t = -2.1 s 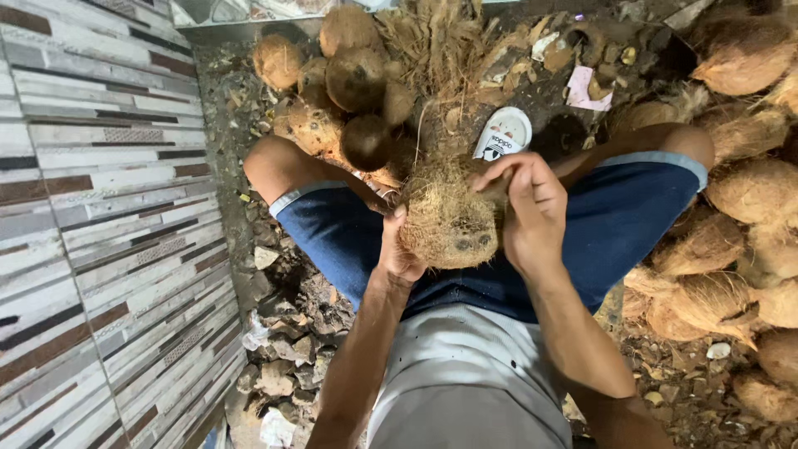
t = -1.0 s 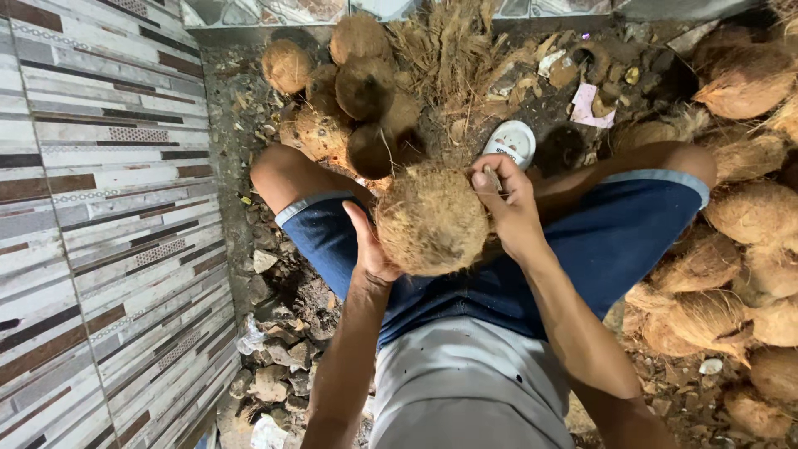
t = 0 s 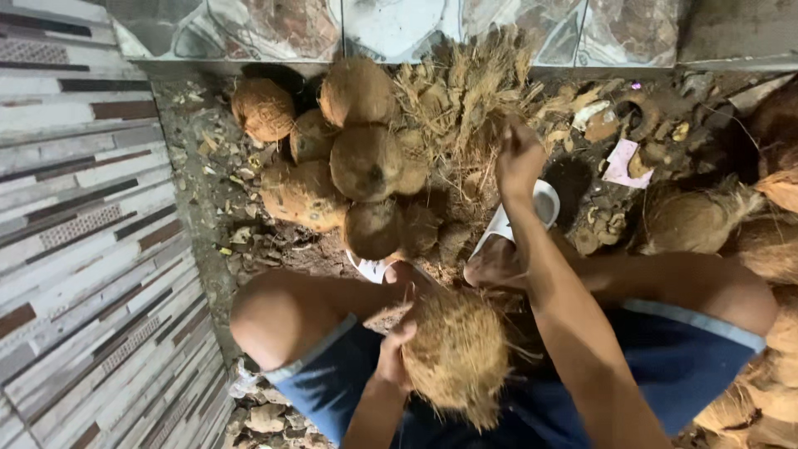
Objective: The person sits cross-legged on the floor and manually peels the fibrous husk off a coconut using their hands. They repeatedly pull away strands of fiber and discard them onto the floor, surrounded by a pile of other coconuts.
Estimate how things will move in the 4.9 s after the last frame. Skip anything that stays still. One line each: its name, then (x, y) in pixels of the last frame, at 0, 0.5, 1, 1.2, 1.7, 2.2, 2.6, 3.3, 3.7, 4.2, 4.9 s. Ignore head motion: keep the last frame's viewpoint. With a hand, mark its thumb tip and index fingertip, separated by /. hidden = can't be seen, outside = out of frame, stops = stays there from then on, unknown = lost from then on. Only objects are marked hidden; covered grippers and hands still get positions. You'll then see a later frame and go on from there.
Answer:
small round husked coconut: (455, 349) (467, 366) (456, 358) (457, 344) (489, 397) outside outside (485, 435) (479, 420) (438, 337) (430, 309)
left hand: (413, 333)/(438, 302) (412, 274)/(423, 265) (417, 323)/(424, 316) (419, 322)/(429, 320) (447, 429)/(415, 349) outside/(449, 380) (425, 414)/(439, 355) (431, 404)/(442, 347) (420, 397)/(436, 346) (396, 360)/(410, 323) (397, 329)/(407, 296)
right hand: (507, 140)/(512, 121) (420, 150)/(487, 81) (482, 130)/(524, 46) (531, 215)/(565, 141) outside/(545, 350) outside/(549, 423) outside outside outside (526, 344)/(508, 340) (481, 219)/(476, 209)

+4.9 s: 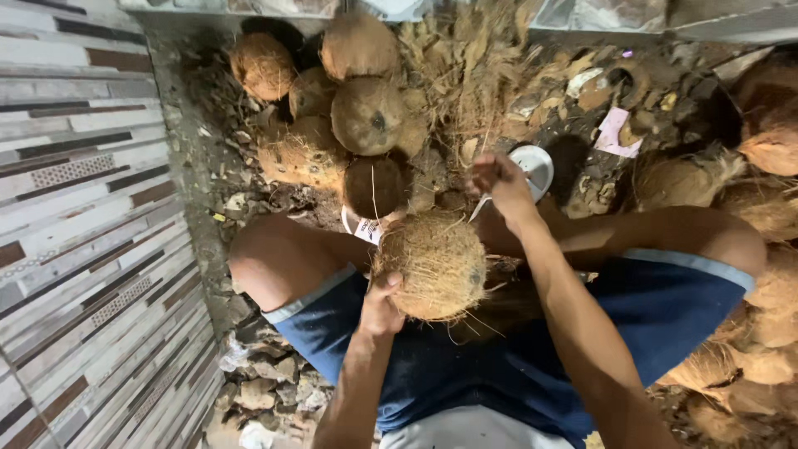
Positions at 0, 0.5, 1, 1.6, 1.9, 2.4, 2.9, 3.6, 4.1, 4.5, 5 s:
small round husked coconut: (431, 266) (428, 279) (421, 292) (418, 269) (436, 261) (484, 172) (448, 159) (454, 156) stops
left hand: (399, 283)/(407, 255) (403, 318)/(398, 280) (391, 297)/(391, 270) (394, 280)/(388, 238) (419, 265)/(389, 239) (465, 179)/(443, 171) (454, 164)/(430, 171) (447, 186)/(437, 178) (482, 177)/(474, 165) (547, 144)/(522, 137) (633, 120)/(608, 119)
right hand: (481, 178)/(477, 168) (436, 75)/(455, 32) (385, 104)/(431, 23) (431, 107)/(466, 37) (452, 307)/(447, 221) (468, 172)/(516, 150) (441, 172)/(472, 143) (440, 179)/(438, 166) (487, 216)/(495, 168) (713, 181)/(706, 129) (684, 105)/(692, 98)

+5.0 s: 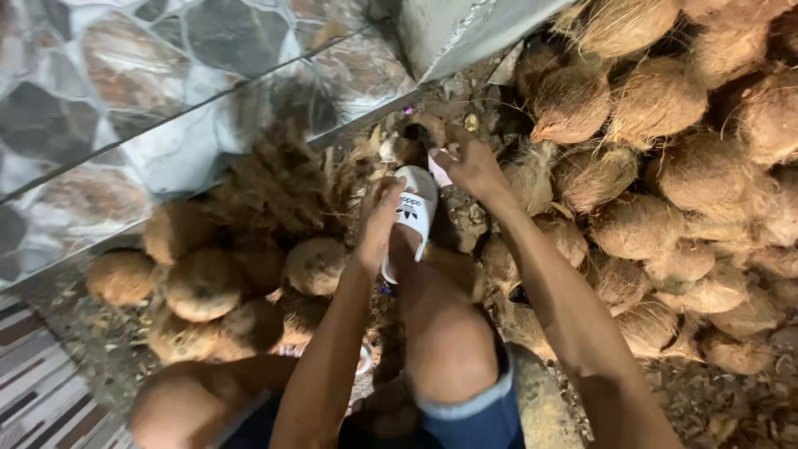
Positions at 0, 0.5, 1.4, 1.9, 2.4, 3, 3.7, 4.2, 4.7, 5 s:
large fibrous brown coconut: (571, 104) (575, 97) (532, 109) (485, 135) (479, 135) (470, 147) (465, 153) (471, 137) (435, 190) (384, 372)
left hand: (406, 184)/(400, 184) (484, 139)/(475, 137) (539, 117)/(522, 119) (508, 135)/(481, 148) (487, 114)/(465, 133) (467, 126)/(443, 138) (453, 154)/(450, 160) (461, 137)/(452, 135) (276, 288)/(288, 242) outside/(304, 381)
right hand: (432, 156)/(448, 139) (542, 85)/(608, 68) (529, 128)/(558, 75) (494, 154)/(507, 122) (482, 159)/(504, 115) (461, 180)/(482, 128) (451, 186)/(473, 136) (454, 165)/(488, 113) (482, 252)/(526, 150) (430, 422)/(432, 323)

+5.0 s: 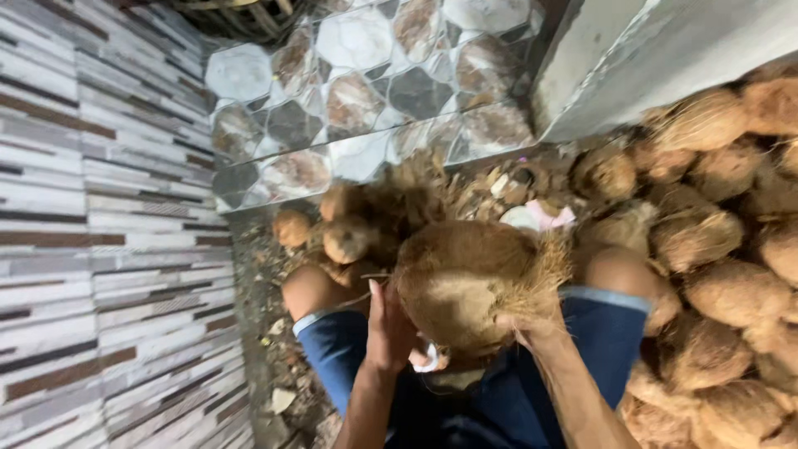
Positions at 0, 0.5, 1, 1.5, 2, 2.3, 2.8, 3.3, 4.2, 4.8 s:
large fibrous brown coconut: (471, 282) (436, 383) (417, 371) (416, 369) (428, 356) (412, 354) (424, 350) (412, 347) stops
left hand: (375, 286)/(418, 263) (345, 345)/(419, 328) (347, 340)/(411, 326) (371, 344)/(394, 329) (350, 370)/(391, 325) (371, 349)/(392, 325) (385, 345)/(402, 327) (372, 344)/(398, 323) (374, 339)/(406, 317) (373, 347)/(393, 320)
right hand: (497, 326)/(515, 265) outside/(446, 335) (416, 435)/(431, 340) (443, 380)/(428, 377) (477, 369)/(461, 347) (442, 369)/(422, 341) (469, 329)/(452, 350) (455, 347)/(436, 342) (459, 340)/(445, 343) (427, 357)/(423, 354)

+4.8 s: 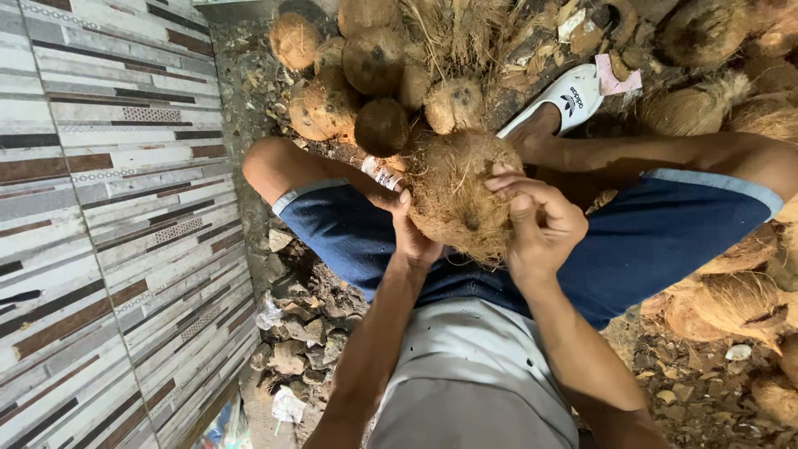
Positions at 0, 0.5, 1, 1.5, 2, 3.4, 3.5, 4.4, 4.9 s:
large fibrous brown coconut: (466, 195) (462, 189) (467, 202) (473, 195) (469, 185) (467, 180) (469, 178) (485, 175) (469, 193)
left hand: (408, 193)/(426, 171) (402, 192)/(435, 166) (412, 186)/(448, 168) (428, 168)/(464, 166) (414, 169)/(449, 157) (421, 195)/(412, 158) (455, 222)/(415, 152) (401, 198)/(407, 148) (406, 172)/(443, 160)
right hand: (518, 196)/(503, 196) (515, 205)/(497, 183) (498, 229)/(474, 179) (556, 183)/(518, 200) (542, 205)/(524, 156) (465, 191)/(463, 187) (463, 189)/(461, 188) (533, 162)/(530, 158) (549, 222)/(510, 203)

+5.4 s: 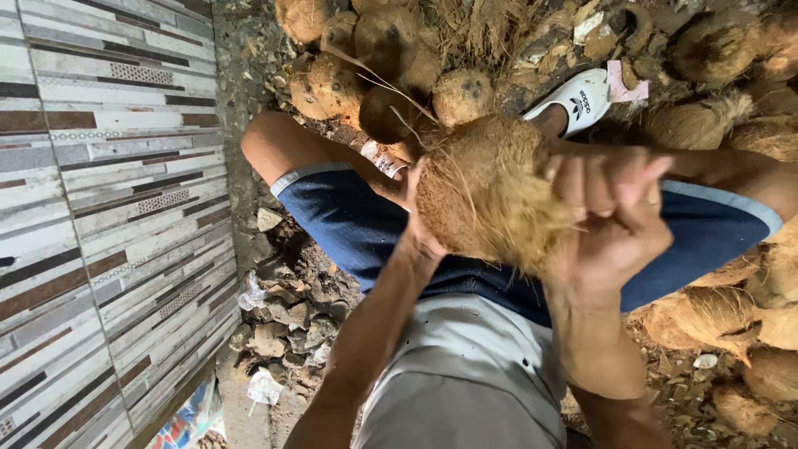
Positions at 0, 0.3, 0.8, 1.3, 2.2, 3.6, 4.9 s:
large fibrous brown coconut: (489, 191) (482, 179) (479, 190) (491, 199) (501, 210) (467, 194) (460, 194)
tuft of coconut fibers: hidden hidden (595, 161) (598, 180) (511, 163) (531, 155) (585, 90)
left hand: (421, 169)/(470, 164) (454, 208)/(498, 159) (403, 159)/(469, 156) (431, 153)/(470, 156) (434, 163)/(475, 152) (431, 168)/(445, 160) (417, 173)/(450, 154)
right hand: (650, 168)/(618, 218) (644, 145)/(607, 155) (592, 182)/(553, 211) (594, 202)/(552, 231) (503, 195)/(506, 229) (508, 181)/(490, 200) (596, 103)/(559, 137)

